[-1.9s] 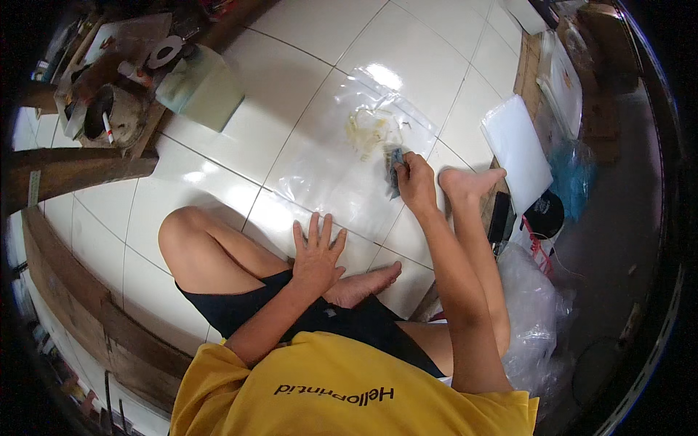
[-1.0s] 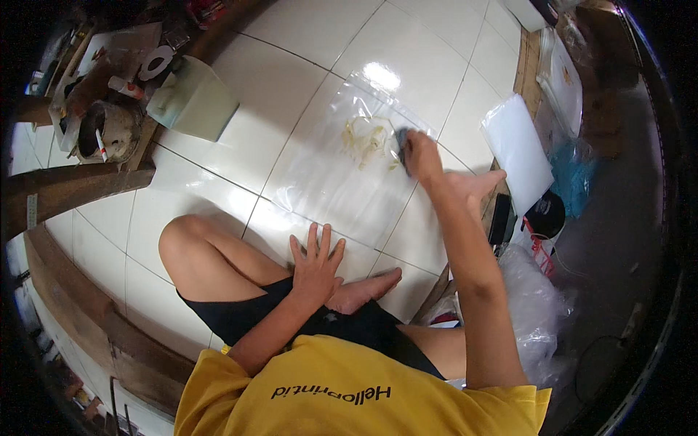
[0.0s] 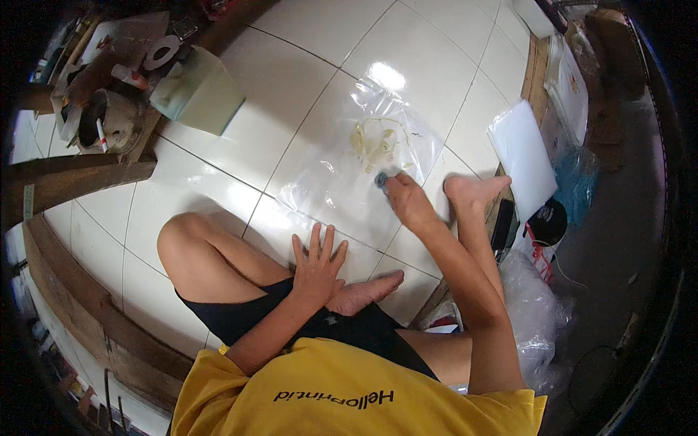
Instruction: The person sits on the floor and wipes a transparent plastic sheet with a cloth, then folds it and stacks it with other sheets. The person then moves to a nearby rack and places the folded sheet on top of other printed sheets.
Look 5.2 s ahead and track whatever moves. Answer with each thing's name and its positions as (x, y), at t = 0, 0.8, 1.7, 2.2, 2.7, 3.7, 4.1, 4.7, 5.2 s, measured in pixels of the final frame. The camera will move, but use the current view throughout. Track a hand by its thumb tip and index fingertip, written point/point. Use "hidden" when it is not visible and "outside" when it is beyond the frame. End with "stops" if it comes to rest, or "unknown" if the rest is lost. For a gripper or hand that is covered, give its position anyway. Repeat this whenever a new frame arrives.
blue-grey wiping cloth: (383, 180) (395, 174) (412, 190) (423, 212) (391, 204) (385, 212) (381, 203) (376, 204) (369, 209)
left hand: (341, 284)/(344, 245) (339, 284)/(342, 245) (344, 258)/(334, 227) (353, 262)/(352, 226) (372, 217)/(370, 198) (372, 211)/(375, 206) (361, 203)/(359, 197) (370, 204)/(368, 197) (358, 189)/(368, 192)
right hand: (394, 194)/(387, 185) (402, 178)/(401, 175) (429, 186)/(424, 170) (439, 207)/(429, 189) (413, 197)/(402, 192) (404, 206)/(397, 199) (404, 206)/(403, 203) (391, 209)/(394, 206) (387, 209)/(384, 203)

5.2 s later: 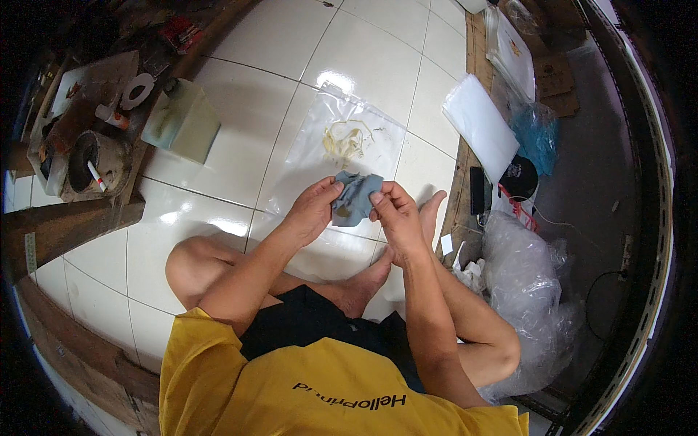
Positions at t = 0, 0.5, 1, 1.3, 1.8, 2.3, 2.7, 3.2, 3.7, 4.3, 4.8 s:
blue-grey wiping cloth: (356, 198) (369, 197) (355, 185) (355, 196) (354, 195) (350, 214) (352, 215) (367, 197) (339, 179) stops
left hand: (341, 183)/(351, 185) (350, 190)/(342, 168) (342, 187)/(352, 177) (340, 190)/(353, 176) (339, 193)/(349, 186) (341, 194)/(345, 192) (344, 202)/(347, 198) (335, 207)/(329, 200) (333, 239)/(331, 220) (336, 241)/(332, 223) (332, 237)/(333, 212)
right hand: (372, 194)/(368, 190) (374, 198)/(375, 197) (348, 208)/(352, 197) (382, 188)/(383, 177) (355, 208)/(361, 186) (352, 224)/(350, 215) (353, 210)/(352, 202) (367, 191)/(370, 187) (344, 180)/(342, 168) (338, 194)/(343, 174) (339, 194)/(338, 178)

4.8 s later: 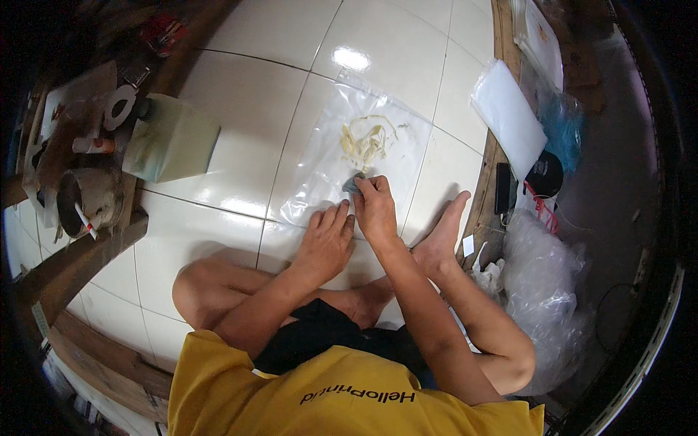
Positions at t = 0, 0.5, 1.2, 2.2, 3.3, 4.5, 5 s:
blue-grey wiping cloth: (354, 183) (372, 160) (365, 170) (391, 137) (362, 178) (361, 153) (345, 176)
left hand: (350, 244)/(351, 217) (349, 260)/(353, 220) (351, 273)/(353, 230) (354, 276)/(358, 232) (355, 278)/(356, 237) unknown
right hand: (358, 196)/(357, 179) (375, 159)/(378, 153) (367, 168)/(370, 162) (395, 133)/(399, 131) (367, 177)/(370, 173) (368, 157)/(367, 151) (351, 183)/(352, 177)

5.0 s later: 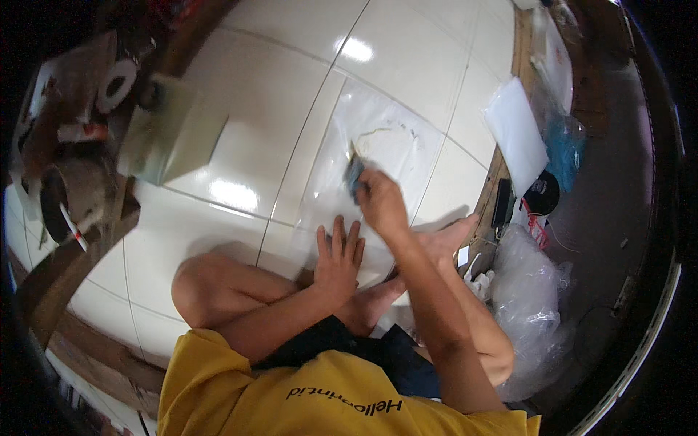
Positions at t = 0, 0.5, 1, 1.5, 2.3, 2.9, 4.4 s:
blue-grey wiping cloth: (354, 178) (364, 181) (393, 190) (360, 187) (359, 184) (371, 141) (344, 179)
right hand: (360, 186)/(361, 180) (370, 187)/(371, 175) (400, 193)/(392, 183) (363, 193)/(363, 180) (366, 188)/(366, 173) (381, 141)/(379, 129) (350, 181)/(347, 174)

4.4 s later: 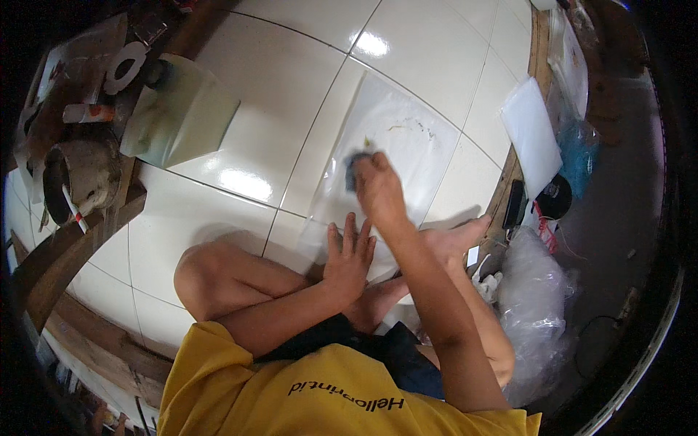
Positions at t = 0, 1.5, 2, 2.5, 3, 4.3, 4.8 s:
blue-grey wiping cloth: (354, 171) (370, 122) (349, 146) (352, 136) (366, 133) (377, 124) (444, 139)
left hand: (362, 276)/(369, 237) (366, 276)/(370, 241) (336, 171)/(345, 123) (337, 176)/(344, 122) (336, 175)/(344, 123) (326, 142)/(348, 83) (314, 149)/(352, 82)
right hand: (361, 173)/(358, 166) (380, 124)/(378, 119) (352, 153)/(351, 146) (357, 142)/(359, 136) (372, 138)/(372, 133) (388, 133)/(381, 124) (454, 148)/(452, 134)

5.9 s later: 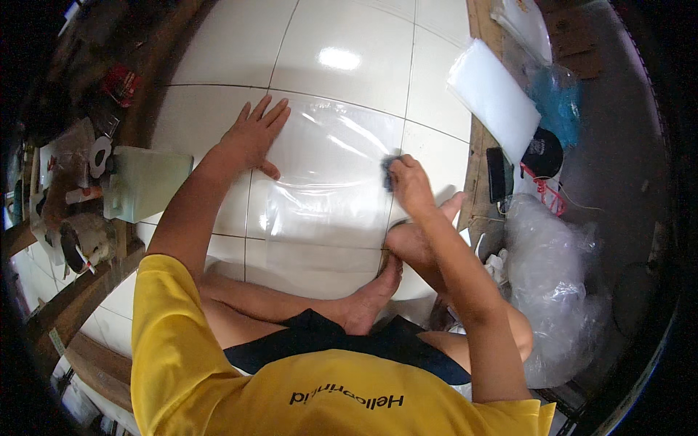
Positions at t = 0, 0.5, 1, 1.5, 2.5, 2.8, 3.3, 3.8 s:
blue-grey wiping cloth: (389, 171) (303, 158) (369, 148) (392, 151) (298, 185) (345, 188) (367, 209) (388, 252)
right hand: (389, 168)/(391, 171) (305, 162)/(305, 159) (376, 147)/(375, 142) (397, 156)/(397, 149) (304, 196)/(302, 191) (348, 196)/(347, 192) (383, 214)/(379, 212) (425, 243)/(424, 245)

